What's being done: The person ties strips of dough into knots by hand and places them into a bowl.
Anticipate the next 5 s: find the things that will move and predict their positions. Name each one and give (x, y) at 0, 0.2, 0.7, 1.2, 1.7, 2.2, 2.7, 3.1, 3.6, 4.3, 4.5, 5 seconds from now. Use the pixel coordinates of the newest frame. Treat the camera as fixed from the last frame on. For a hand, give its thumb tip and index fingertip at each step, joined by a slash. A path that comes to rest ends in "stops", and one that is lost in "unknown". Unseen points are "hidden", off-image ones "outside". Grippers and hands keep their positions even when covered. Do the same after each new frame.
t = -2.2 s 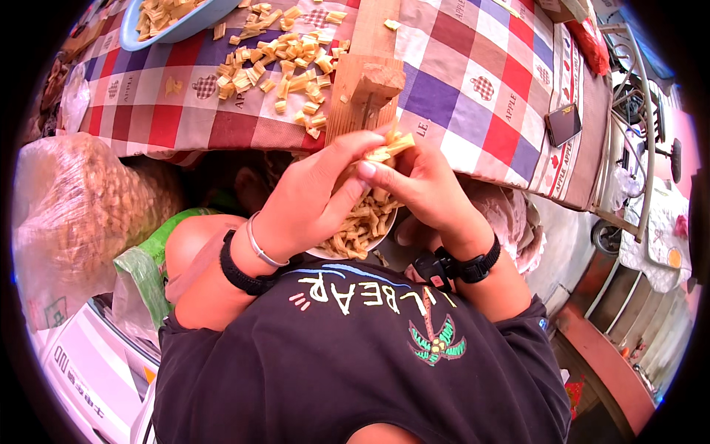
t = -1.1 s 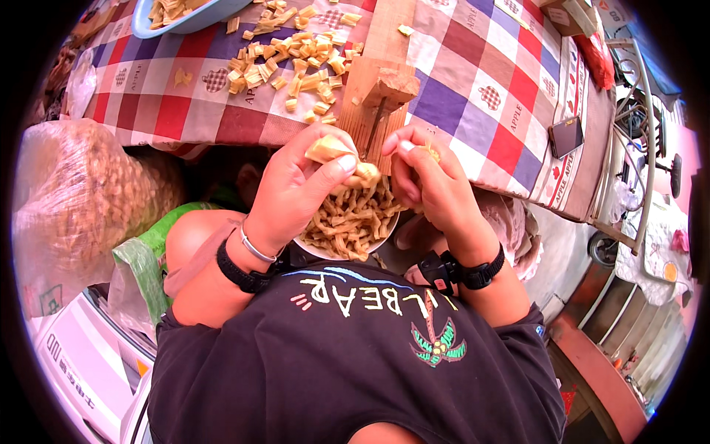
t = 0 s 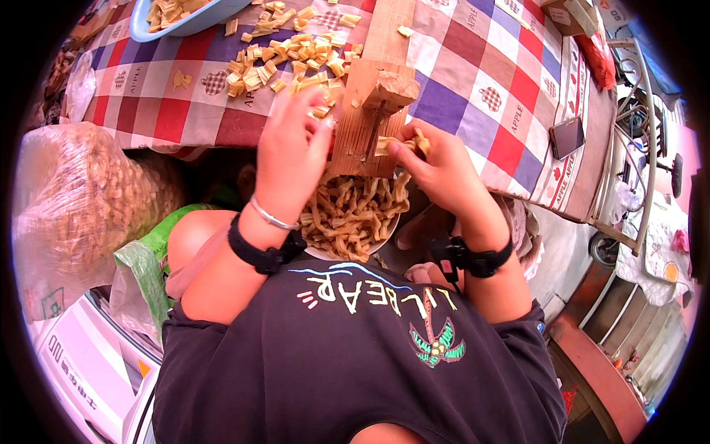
knotted yellow dough strip: (408, 145) (420, 155) (392, 134) (435, 136) (390, 164) (415, 148) (411, 130) (425, 190) hidden hidden hidden hidden
knotted yellow dough strip: hidden hidden hidden hidden hidden hidden hidden hidden (341, 228) (354, 245) (351, 223) (361, 156)
left hand: (327, 119)/(323, 96) (377, 173)/(376, 142) (349, 139)/(342, 132) (336, 147)/(345, 137) (358, 161)/(359, 151) (366, 157)/(364, 152) (356, 135)/(353, 127) (319, 136)/(315, 125) (322, 165)/(316, 155) (343, 227)/(349, 231) (359, 232)/(366, 212) (338, 153)/(334, 154)
right hand: (391, 146)/(398, 139) (401, 161)/(393, 163) (394, 136)/(396, 132) (414, 139)/(408, 138) (388, 169)/(377, 161) (384, 153)/(387, 151) (388, 135)/(394, 133) (406, 203)/(411, 197) (347, 234)/(350, 224) (364, 245)/(362, 256) (365, 227)/(361, 240) (395, 161)/(394, 171)

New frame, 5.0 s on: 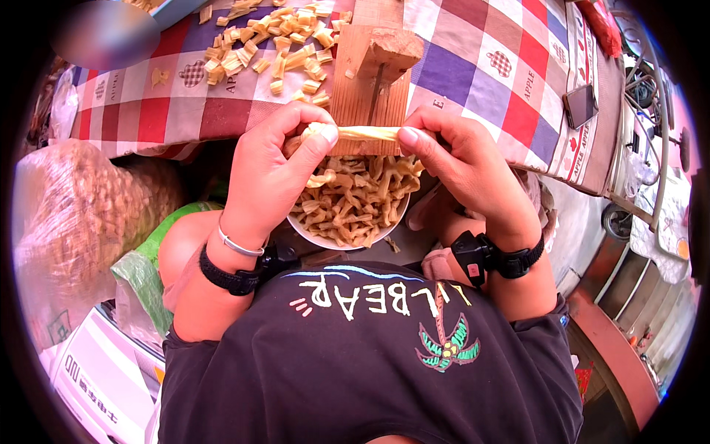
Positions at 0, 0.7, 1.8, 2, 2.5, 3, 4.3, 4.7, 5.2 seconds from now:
knotted yellow dough strip: (361, 133) (375, 112) (416, 107) (400, 121) (449, 117) (411, 144) (405, 148) (407, 122) (412, 108)
left hand: (332, 132)/(329, 134) (327, 126)/(338, 98) (334, 108)/(327, 103) (311, 121)/(326, 90) (287, 100)/(342, 106) (367, 143)/(379, 122) (368, 133)/(365, 131) (360, 126)/(355, 124) (360, 118)/(353, 116)
right hand: (401, 135)/(400, 147) (403, 124)/(408, 135) (394, 118)/(396, 104) (395, 135)/(379, 121) (410, 128)/(408, 123) (378, 162)/(381, 138) (384, 167)/(374, 164) (388, 135)/(390, 130) (392, 119)/(392, 117)

